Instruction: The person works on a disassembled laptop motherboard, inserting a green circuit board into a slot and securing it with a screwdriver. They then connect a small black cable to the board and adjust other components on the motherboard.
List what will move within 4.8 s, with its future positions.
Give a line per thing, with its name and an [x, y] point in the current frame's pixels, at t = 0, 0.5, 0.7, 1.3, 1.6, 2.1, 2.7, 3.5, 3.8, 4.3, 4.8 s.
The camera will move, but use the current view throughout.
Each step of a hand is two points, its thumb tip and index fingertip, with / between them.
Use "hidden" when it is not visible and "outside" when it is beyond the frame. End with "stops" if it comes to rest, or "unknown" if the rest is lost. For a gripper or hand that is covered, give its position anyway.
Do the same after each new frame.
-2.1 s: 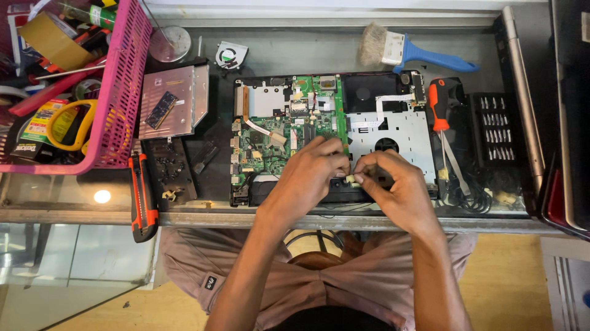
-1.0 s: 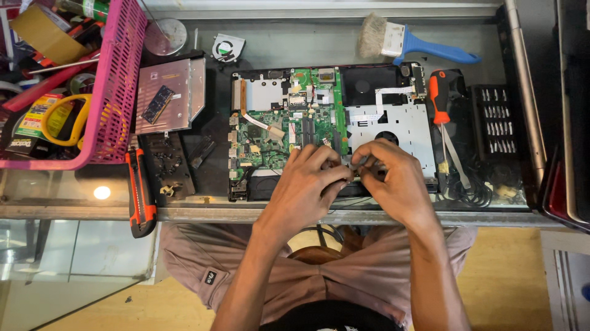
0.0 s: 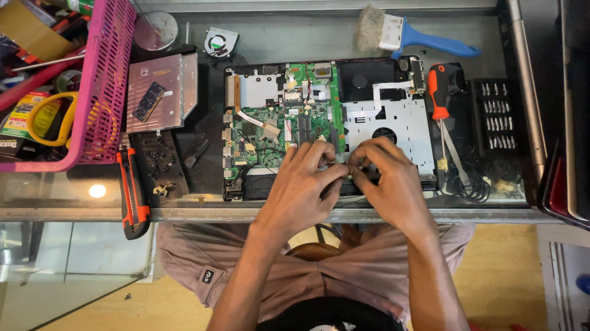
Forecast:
left hand: [337, 181]/[341, 177] [336, 174]/[340, 175] [338, 176]/[340, 180] [339, 176]/[345, 176] [334, 179]/[342, 178] [331, 186]/[336, 189] [328, 189]/[337, 187] [323, 159]/[331, 148] [324, 154]/[328, 148] [327, 148]/[326, 147] [328, 154]/[324, 153]
right hand: [352, 164]/[351, 159] [347, 170]/[351, 164] [354, 166]/[353, 163] [354, 163]/[352, 161] [353, 165]/[351, 161] [354, 166]/[350, 163] [349, 176]/[346, 168] [352, 159]/[346, 151] [343, 163]/[343, 157] stops

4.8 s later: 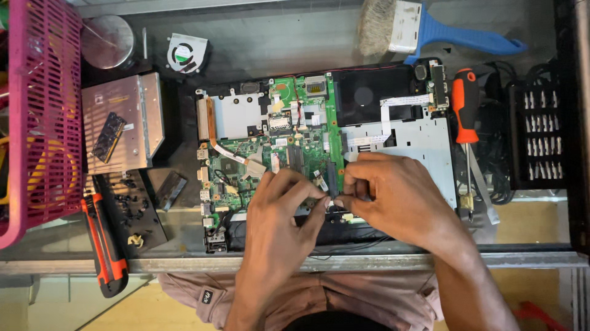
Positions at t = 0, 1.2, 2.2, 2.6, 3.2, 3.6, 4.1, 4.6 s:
thin black cable: [240, 210] [261, 195] [254, 193] stops
left hand: [324, 199]/[319, 199] [248, 216]/[252, 204] [270, 243]/[269, 233] [267, 247]/[269, 241] [223, 158]/[203, 172] [256, 154]/[225, 160] [255, 141]/[258, 145] [256, 131]/[258, 131]
right hand: [348, 200]/[355, 200] [343, 205]/[348, 203] [339, 198]/[349, 200] [308, 154]/[333, 140] [294, 141]/[299, 135] [308, 119]/[313, 115] [312, 173]/[323, 172] [299, 152]/[307, 149]

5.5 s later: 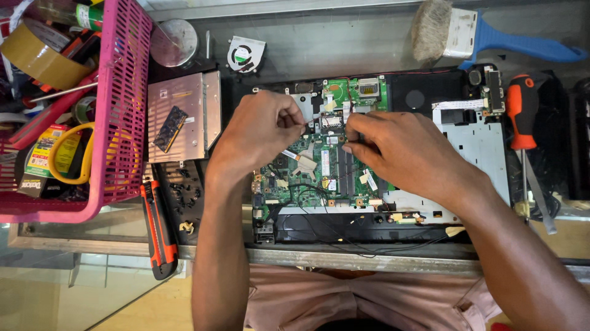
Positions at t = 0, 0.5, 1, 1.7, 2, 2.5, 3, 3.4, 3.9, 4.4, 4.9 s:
left hand: [302, 134]/[306, 133] [300, 131]/[303, 136] [301, 133]/[300, 124] [300, 133]/[301, 128] [299, 135]/[303, 129] [291, 144]/[297, 137] [300, 139]/[305, 132] [302, 141]/[309, 131] [320, 135]/[326, 125] [324, 128]/[328, 122] [336, 146]/[336, 140]
right hand: [350, 150]/[360, 147] [346, 132]/[342, 124] [316, 132]/[318, 125] [311, 130]/[310, 131] [313, 131]/[310, 131] [306, 150]/[307, 148] [307, 147]/[310, 143] [342, 140]/[336, 121] [364, 141]/[357, 136] [358, 162]/[345, 161] [372, 170]/[357, 161]

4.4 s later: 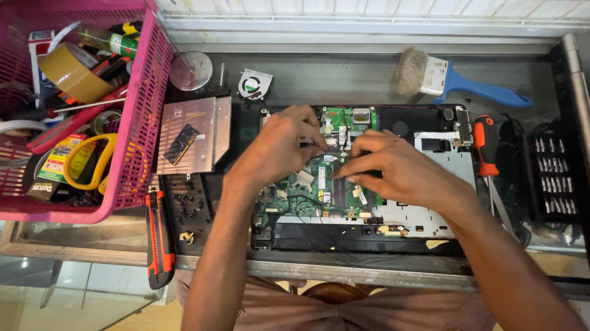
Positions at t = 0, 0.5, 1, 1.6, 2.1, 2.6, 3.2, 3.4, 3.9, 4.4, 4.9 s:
left hand: [321, 150]/[325, 145] [331, 166]/[332, 161] [320, 152]/[326, 146] [321, 150]/[326, 145] [332, 157]/[337, 153] [337, 156]/[348, 156] [345, 155]/[346, 152] [348, 160]/[343, 160] [353, 177]/[355, 161] [355, 186]/[360, 159] [362, 188]/[361, 150]
right hand: [350, 180]/[339, 179] [362, 189]/[349, 181] [351, 195]/[343, 197] [351, 196]/[340, 199] [360, 192]/[354, 195] [358, 182]/[359, 173] [364, 185]/[349, 184] [375, 181]/[358, 176] [369, 177]/[356, 173] [382, 183]/[367, 177] [369, 176]/[360, 166]

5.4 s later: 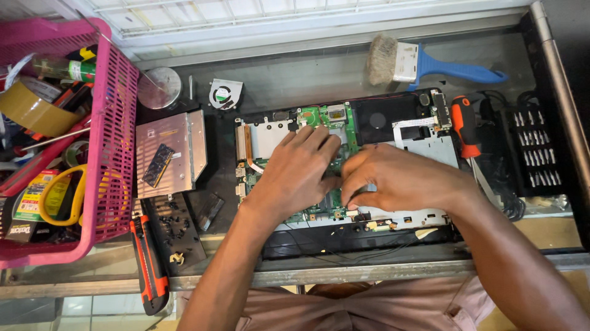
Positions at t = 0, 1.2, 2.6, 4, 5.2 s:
blue RAM module: [158, 165] [158, 165] [158, 165] [158, 157] [300, 179]
left hand: [339, 183]/[332, 151] [366, 215]/[342, 176] [385, 223]/[366, 189] [166, 182]/[162, 174] [283, 187]/[288, 191]
right hand: [352, 203]/[338, 207] [348, 188]/[321, 157] [342, 165]/[343, 161] [355, 136]/[353, 132] [340, 169]/[328, 165]

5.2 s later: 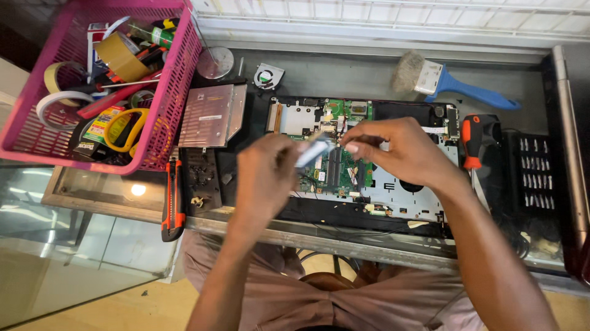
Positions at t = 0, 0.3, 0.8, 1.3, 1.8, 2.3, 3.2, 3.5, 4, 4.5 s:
blue RAM module: [314, 151] [348, 155] [301, 157] [316, 164] stops
left hand: [298, 152]/[302, 157] [336, 157]/[342, 157] [297, 162]/[292, 155] [305, 169]/[309, 163] [312, 167]/[315, 163] [311, 170]/[314, 170] [310, 170]/[312, 170] [312, 170]/[313, 172] [312, 172]/[307, 166] [309, 192]/[315, 173]
right hand: [349, 146]/[340, 143] [360, 149]/[350, 144] [348, 141]/[339, 129] [348, 144]/[339, 137] [348, 144]/[339, 136] [349, 146]/[340, 139] [344, 162]/[334, 141] [342, 162]/[331, 136] [344, 166]/[332, 143] [342, 158]/[332, 139]

